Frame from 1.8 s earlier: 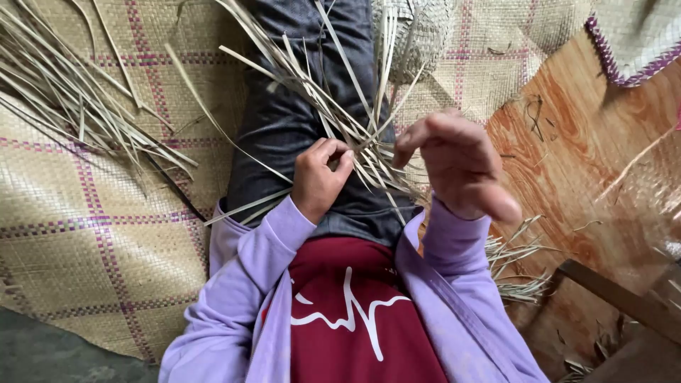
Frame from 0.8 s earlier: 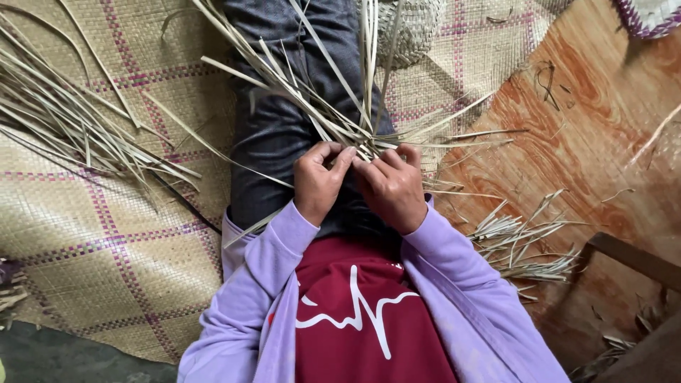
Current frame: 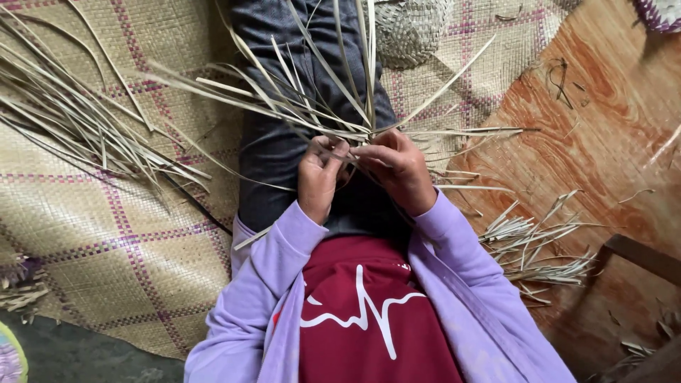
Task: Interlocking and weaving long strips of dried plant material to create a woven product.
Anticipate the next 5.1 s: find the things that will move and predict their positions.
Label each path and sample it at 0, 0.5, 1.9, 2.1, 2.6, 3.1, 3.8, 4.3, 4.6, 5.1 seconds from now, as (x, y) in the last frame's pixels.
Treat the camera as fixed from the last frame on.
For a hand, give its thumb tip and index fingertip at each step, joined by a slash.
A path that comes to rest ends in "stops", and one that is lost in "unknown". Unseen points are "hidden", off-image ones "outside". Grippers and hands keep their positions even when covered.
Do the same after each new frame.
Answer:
unfinished weave of dried strips: (362, 139) (363, 139) (356, 144) (357, 142) (357, 143) (355, 145) (356, 144) (360, 149) (362, 152) (365, 153)
left hand: (343, 144)/(340, 144) (149, 190)/(167, 178) (344, 151)/(340, 166) (346, 152)/(330, 167) (348, 163)/(350, 157) (338, 159)/(333, 162) (344, 161)/(347, 158) (347, 161)/(341, 163) (353, 163)/(348, 162) (355, 164)/(351, 163)
right hand: (360, 157)/(355, 153) (357, 153)/(350, 142) (359, 157)/(357, 149) (363, 150)/(359, 146) (359, 150)/(355, 145) (359, 148)/(353, 147) (345, 168)/(342, 167) (359, 186)/(361, 192) (357, 172)/(367, 169) (362, 176)/(367, 176)

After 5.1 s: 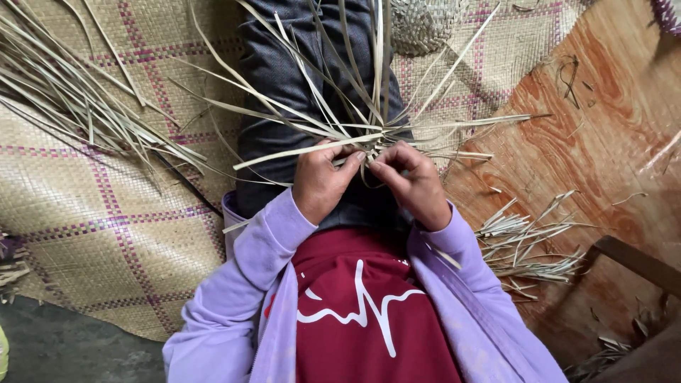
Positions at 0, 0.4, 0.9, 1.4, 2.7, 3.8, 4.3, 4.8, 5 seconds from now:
left hand: (364, 155)/(360, 153) (363, 155)/(359, 154) (364, 156)/(357, 154) (364, 157)/(366, 152) (369, 153)/(370, 152) (367, 155)/(367, 152) (365, 151)/(360, 149) (366, 146)/(365, 147) (375, 143)/(370, 145)
right hand: (371, 167)/(376, 168) (372, 157)/(371, 157) (386, 138)/(375, 154) (376, 155)/(379, 147) (381, 163)/(386, 161) (386, 152)/(381, 151) (498, 165)/(493, 139) (509, 200)/(498, 189) (384, 153)/(388, 143)

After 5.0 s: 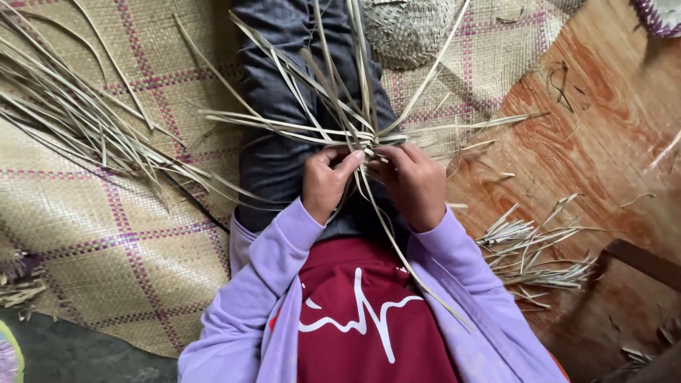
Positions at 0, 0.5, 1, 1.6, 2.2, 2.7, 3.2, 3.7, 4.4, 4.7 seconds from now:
unfinished weave of dried strips: (366, 144) (366, 144) (363, 146) (353, 147) (359, 156) (354, 150) (365, 152) stops
left hand: (365, 153)/(361, 155) (368, 154)/(362, 157) (357, 157)/(352, 148) (346, 192)/(325, 171) (345, 166)/(341, 168) (343, 169)/(348, 160) (353, 164)/(358, 163) stops
right hand: (373, 161)/(376, 151) (372, 166)/(377, 170) (366, 160)/(362, 151) (364, 157)/(352, 148) (369, 151)/(365, 143) (352, 156)/(348, 150) (358, 187)/(355, 187) (363, 182)/(370, 179) (373, 149)/(371, 142) (361, 154)/(362, 149)

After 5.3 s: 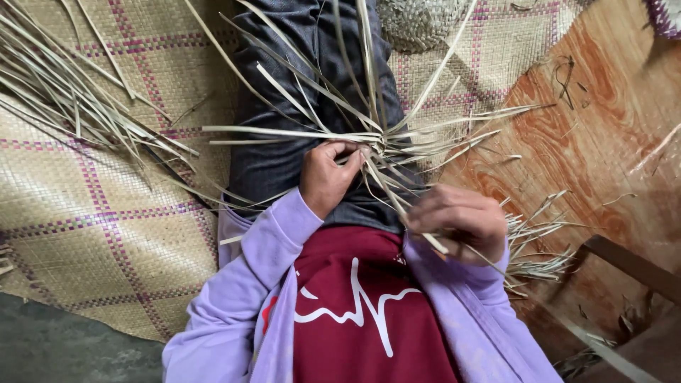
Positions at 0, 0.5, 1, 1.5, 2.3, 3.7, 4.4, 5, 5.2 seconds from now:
unfinished weave of dried strips: (376, 146) (376, 147) (379, 148) (377, 146) (372, 134) (380, 134) (380, 131) (367, 131) (371, 128)
left hand: (364, 155)/(365, 152) (366, 157)/(365, 156) (371, 156)/(366, 157) (372, 157)/(369, 153) (372, 144)/(368, 151) (381, 140)/(369, 168) (370, 152)/(368, 148) (349, 143)/(346, 136) (341, 166)/(332, 163)
right hand: (416, 241)/(408, 234) (378, 165)/(392, 153) (379, 165)/(393, 163) (383, 154)/(384, 164) (376, 154)/(381, 146) (379, 153)/(390, 142) (375, 151)/(371, 141) (370, 152)/(372, 134) (370, 148)/(364, 135)

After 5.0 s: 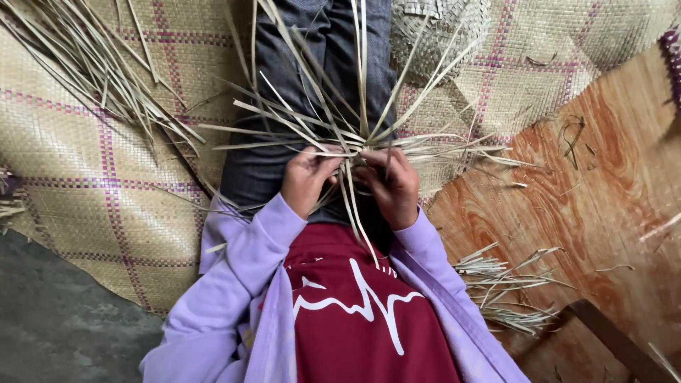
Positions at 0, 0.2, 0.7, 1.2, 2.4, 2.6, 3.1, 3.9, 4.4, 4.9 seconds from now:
unfinished weave of dried strips: (359, 150) (362, 147) (362, 149) (369, 147) (363, 157) (364, 160) (366, 155) (369, 151) (374, 158) (376, 161)
left hand: (341, 158)/(340, 152) (328, 177)/(321, 173) (337, 164)/(330, 166) (212, 190)/(211, 187) (350, 163)/(345, 168) (353, 163)/(345, 170) (356, 167)/(358, 165) (356, 166)/(358, 163) (362, 168)/(363, 170) (363, 166)/(360, 170)
right hand: (358, 169)/(362, 153) (359, 165)/(354, 152) (359, 167)/(352, 156) (365, 166)/(361, 153) (369, 198)/(372, 171) (468, 147)/(440, 129) (359, 164)/(361, 155) (365, 155)/(367, 149) (366, 178)/(364, 175) (370, 179)/(366, 174)

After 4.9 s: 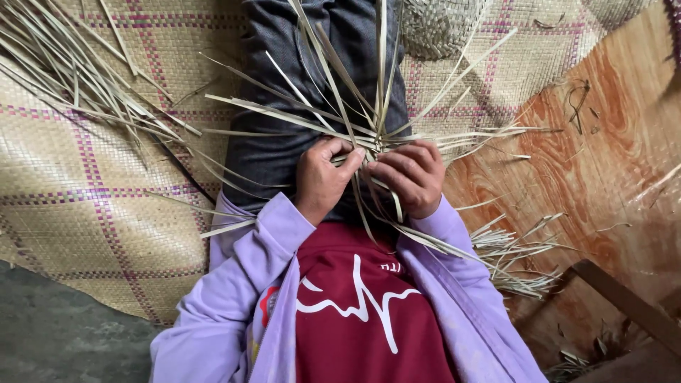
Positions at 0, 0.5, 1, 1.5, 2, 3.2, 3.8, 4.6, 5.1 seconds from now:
right hand: (372, 170)/(367, 164) (388, 145)/(386, 145) (378, 149)/(378, 144) (376, 162)/(373, 162) (376, 172)/(373, 170) (383, 129)/(389, 128) (375, 181)/(382, 165) (336, 208)/(365, 183) (443, 185)/(451, 183)

